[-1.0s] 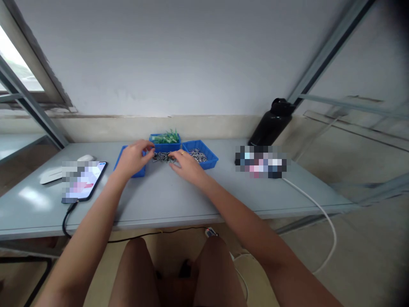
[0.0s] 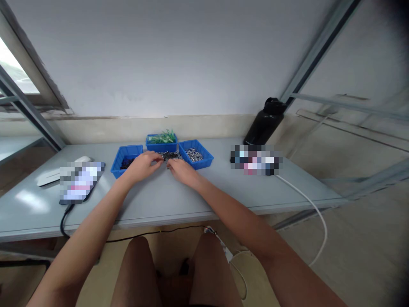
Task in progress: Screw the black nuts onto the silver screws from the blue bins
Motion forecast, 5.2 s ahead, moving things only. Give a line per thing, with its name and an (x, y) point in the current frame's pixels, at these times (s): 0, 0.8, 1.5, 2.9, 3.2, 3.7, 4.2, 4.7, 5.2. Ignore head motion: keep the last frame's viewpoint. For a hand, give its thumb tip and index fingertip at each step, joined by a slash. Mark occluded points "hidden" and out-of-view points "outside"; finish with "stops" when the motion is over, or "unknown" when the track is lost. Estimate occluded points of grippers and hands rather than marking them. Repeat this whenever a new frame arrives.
right hand: (172, 167)/(166, 168) (166, 161)/(163, 161) (167, 159)/(165, 161) (167, 160)/(166, 164) (167, 160)/(166, 164) (168, 157)/(166, 154) (168, 155)/(168, 157) stops

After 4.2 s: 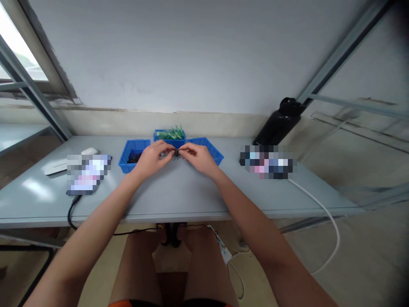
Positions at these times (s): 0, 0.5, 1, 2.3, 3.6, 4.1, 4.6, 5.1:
right hand: (179, 151)/(177, 153) (177, 154)/(176, 157) (179, 151)/(177, 154) (179, 165)/(172, 165) (178, 157)/(174, 157) (177, 155)/(176, 157) (178, 155)/(176, 157) (181, 150)/(180, 152)

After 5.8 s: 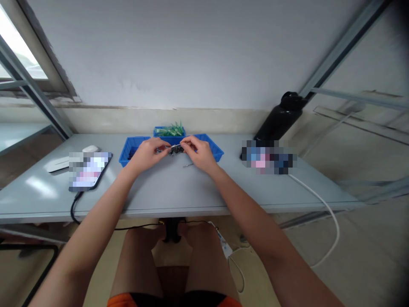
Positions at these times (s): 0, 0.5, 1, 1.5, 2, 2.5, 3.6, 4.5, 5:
right hand: (181, 143)/(179, 145) (181, 144)/(179, 145) (175, 152)/(174, 157) (177, 148)/(175, 148) (181, 143)/(178, 145) (177, 149)/(175, 152) (178, 147)/(176, 148) (182, 144)/(179, 145) (186, 146)/(181, 148)

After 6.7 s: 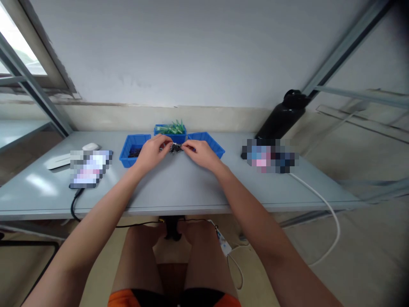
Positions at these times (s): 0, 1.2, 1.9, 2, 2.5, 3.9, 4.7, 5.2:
right hand: (183, 147)/(180, 152) (182, 149)/(179, 153) (183, 149)/(181, 153) (183, 147)/(183, 151) (178, 149)/(177, 153) (175, 152)/(174, 159) (180, 143)/(178, 148) (179, 145)/(178, 147)

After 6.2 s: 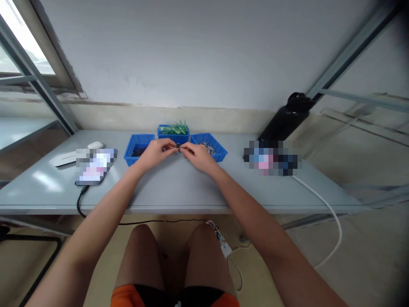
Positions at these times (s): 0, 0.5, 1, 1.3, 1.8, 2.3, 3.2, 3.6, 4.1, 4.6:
left hand: (178, 148)/(176, 149) (174, 143)/(173, 145) (174, 143)/(174, 144) (179, 148)/(179, 148) (176, 149)/(177, 151) (175, 146)/(175, 148) (172, 150)/(174, 150) (179, 157)/(180, 158) (173, 152)/(173, 153) (173, 154)/(175, 157)
right hand: (180, 149)/(178, 152) (183, 146)/(182, 151) (182, 148)/(181, 153) (179, 150)/(177, 155) (181, 146)/(179, 147) (185, 142)/(184, 146) (209, 136)/(203, 136) (199, 140)/(192, 136) (184, 156)/(175, 157) (184, 158)/(175, 160)

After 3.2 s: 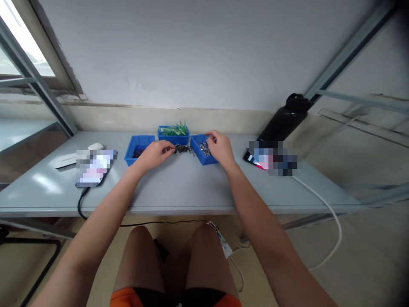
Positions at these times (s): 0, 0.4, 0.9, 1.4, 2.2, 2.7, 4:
left hand: (172, 151)/(175, 151) (180, 158)/(181, 158) (174, 153)/(173, 154) (174, 155)/(175, 158) (179, 143)/(178, 144) stops
right hand: (209, 137)/(204, 137) (199, 140)/(192, 136) (185, 156)/(176, 157) (185, 159)/(176, 161) (183, 146)/(180, 143) (185, 144)/(182, 147) (181, 148)/(179, 151)

